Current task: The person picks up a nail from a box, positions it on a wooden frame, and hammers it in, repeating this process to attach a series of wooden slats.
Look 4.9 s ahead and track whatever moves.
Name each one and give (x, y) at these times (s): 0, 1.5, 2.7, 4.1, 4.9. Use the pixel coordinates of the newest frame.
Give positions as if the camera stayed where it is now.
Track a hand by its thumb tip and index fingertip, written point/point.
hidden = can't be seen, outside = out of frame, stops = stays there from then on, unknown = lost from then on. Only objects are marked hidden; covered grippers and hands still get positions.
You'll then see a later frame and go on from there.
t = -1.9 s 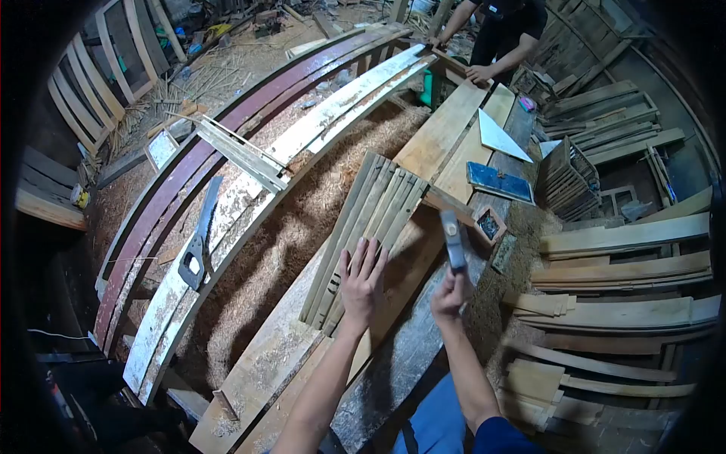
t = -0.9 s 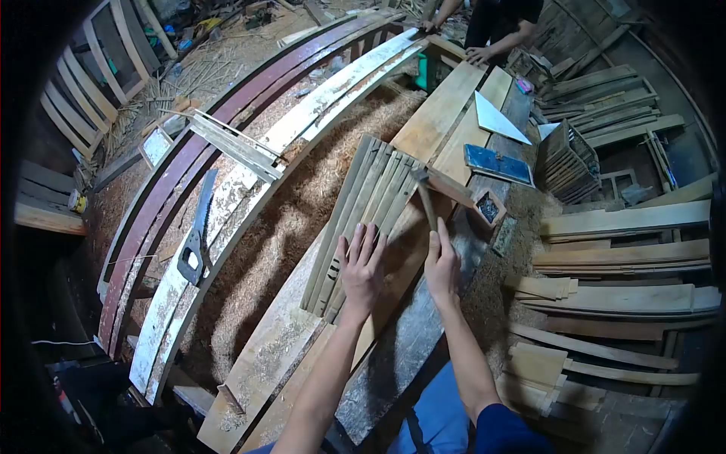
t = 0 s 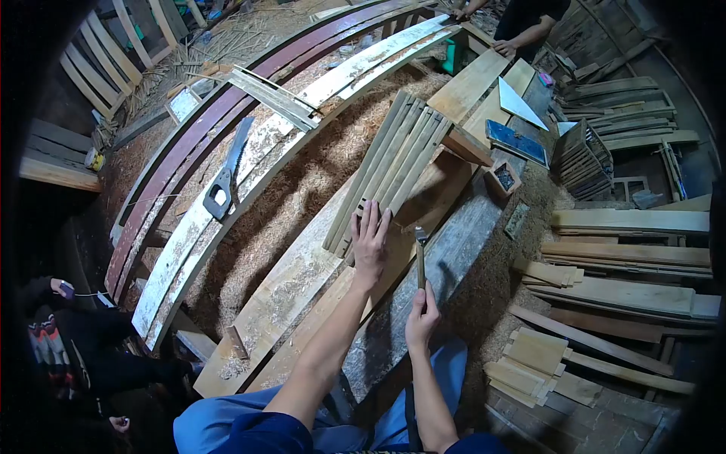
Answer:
hammer with wooden handle: (421, 268) (450, 242) stops
small metal nail: hidden hidden (513, 173) (507, 195) (467, 157)
left hand: (380, 236)/(388, 208) (491, 222)/(495, 198) (498, 201)/(504, 180) (483, 182)/(494, 160) (445, 163)/(448, 139)
right hand: (421, 290)/(424, 281) (516, 203)/(517, 195) (512, 175)/(512, 174) (507, 197)/(507, 191) (472, 162)/(469, 156)

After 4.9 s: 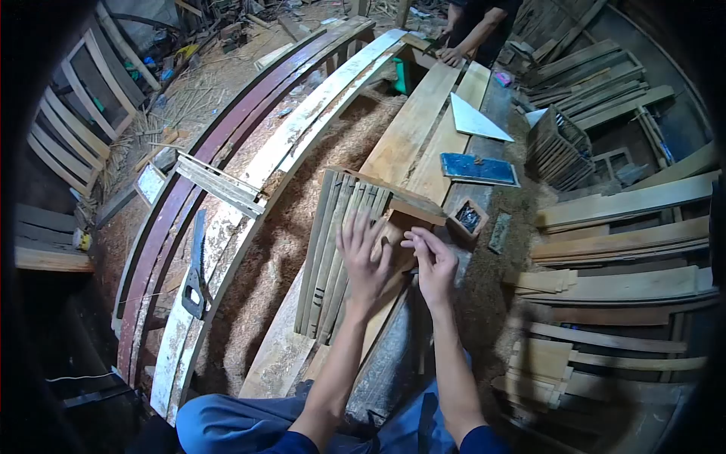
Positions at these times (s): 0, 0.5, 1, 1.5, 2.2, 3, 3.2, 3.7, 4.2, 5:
hammer with wooden handle: (421, 329) (421, 329) (421, 329) (421, 315) (421, 296) (401, 227) (410, 228) (404, 231) (407, 237) (401, 238)
small metal nail: (408, 234) (390, 200) (387, 197) (394, 196) (392, 197) (392, 196) (392, 196) hidden hidden hidden
left hand: (386, 244)/(384, 220) (381, 214)/(363, 185) (376, 215)/(368, 193) (389, 206)/(389, 192) (387, 202)/(388, 195) (387, 203)/(388, 195) (388, 204)/(389, 196) (382, 206)/(381, 188) (367, 206)/(355, 179) (366, 204)/(355, 178)
right hand: (415, 240)/(412, 230) (394, 202)/(394, 197) (391, 200)/(391, 196) (397, 206)/(396, 196) (417, 307)/(428, 296) (408, 247)/(415, 233) (408, 251)/(414, 238) (409, 253)/(415, 240) (404, 255)/(410, 242) (396, 253)/(405, 237)

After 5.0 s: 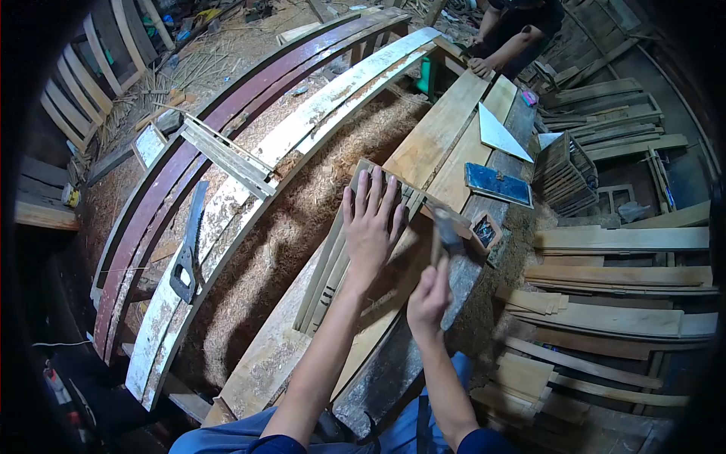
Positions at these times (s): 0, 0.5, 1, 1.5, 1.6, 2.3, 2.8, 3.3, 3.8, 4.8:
hammer with wooden handle: (439, 250) (439, 248) (438, 249) (438, 240) (441, 238) (431, 235) (429, 238) (439, 245) (439, 242) (453, 266)
slatted wooden frame: (358, 238) (358, 238) (362, 241) (362, 241) (363, 239) (368, 242) stops
left hand: (400, 206)/(393, 176) (401, 206)/(392, 176) (401, 208)/(393, 178) (402, 207)/(394, 177) (401, 206)/(393, 176) (399, 204)/(393, 174) (374, 220)/(365, 190) unknown
right hand: (425, 262)/(434, 247) (425, 272)/(437, 257) (427, 263)/(438, 247) (433, 259)/(443, 242) (435, 259)/(445, 245) (425, 251)/(427, 244) (423, 251)/(411, 241) (423, 259)/(422, 246) (421, 257)/(427, 246) (438, 267)/(457, 248)

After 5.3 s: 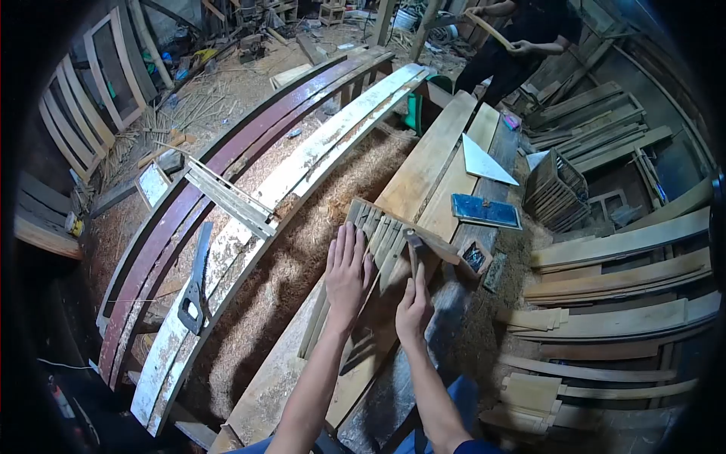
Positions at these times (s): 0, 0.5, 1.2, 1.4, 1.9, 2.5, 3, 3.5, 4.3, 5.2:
hammer with wooden handle: (414, 263) (436, 312) (441, 328) stops
left hand: (367, 255)/(358, 228) (370, 292)/(361, 266) (346, 301)/(337, 279) (347, 305)/(336, 281) (345, 309)/(341, 285) (353, 306)/(333, 265) (359, 307)/(334, 262) (356, 305)/(339, 266) (356, 305)/(330, 262) (347, 295)/(323, 264)
right hand: (411, 282)/(421, 264) (429, 331)/(446, 314) (366, 312)/(388, 290) (361, 310)/(389, 286) (357, 322)/(390, 286) (359, 317)/(397, 278) (366, 319)/(403, 275) (367, 320)/(404, 277) (365, 317)/(401, 274) (381, 314)/(406, 282)

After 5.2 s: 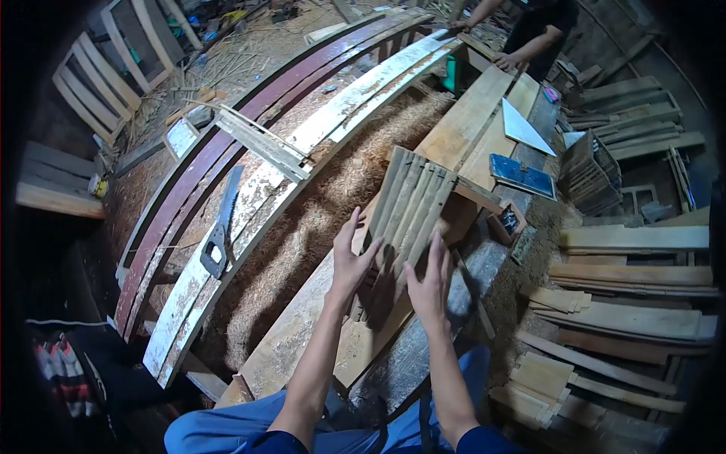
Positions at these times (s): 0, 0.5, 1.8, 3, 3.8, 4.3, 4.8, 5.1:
thin wooden slat: (259, 146) (259, 146) (302, 194) (440, 244) (436, 242) (454, 247) (426, 266) (414, 274)
left hand: (380, 240)/(358, 206) (289, 223)/(272, 206) (306, 205)/(283, 186) (446, 231)/(445, 221) (427, 230)/(416, 196) (449, 260)/(438, 256) (426, 234)/(427, 222) (421, 226)/(423, 219)
right hand: (414, 263)/(443, 229) (305, 220)/(306, 201) (334, 262)/(334, 248) (433, 305)/(439, 294) (497, 265)/(497, 258) (477, 232)/(496, 206) (440, 253)/(446, 223) (426, 268)/(432, 237)

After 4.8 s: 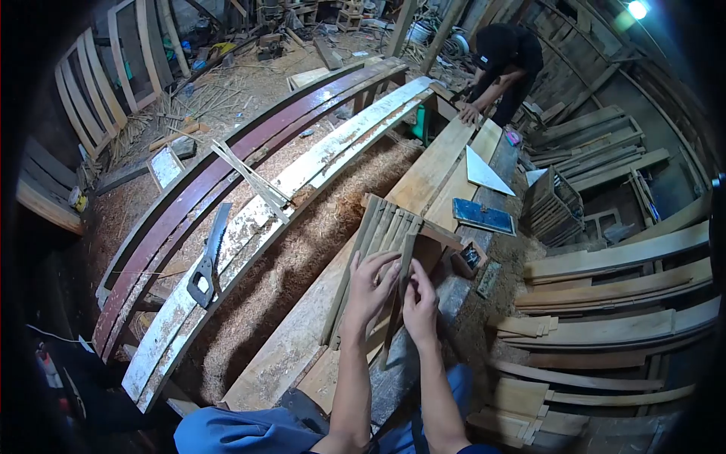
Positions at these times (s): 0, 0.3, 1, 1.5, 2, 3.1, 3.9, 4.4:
slatted wooden frame: (377, 257) (377, 257) (381, 260) (381, 260) (381, 259) (403, 252) stops
thin wooden slat: (398, 295) (388, 302) (406, 276) (403, 273) stops
small metal nail: hidden hidden hidden hidden hidden hidden (483, 245) (495, 254)
left hand: (398, 268)/(398, 258) (393, 261)/(395, 256) (402, 252)/(397, 232) (403, 260)/(398, 229) (402, 260)/(398, 229) (468, 281)/(473, 266) (474, 280)/(479, 267) (482, 278)/(486, 263)
right hand: (410, 283)/(414, 258) (398, 297)/(402, 271) (415, 262)/(427, 241) (411, 258)/(425, 237) (411, 262)/(423, 241) (475, 256)/(476, 248) (483, 247)/(484, 245) (499, 255)/(493, 253)

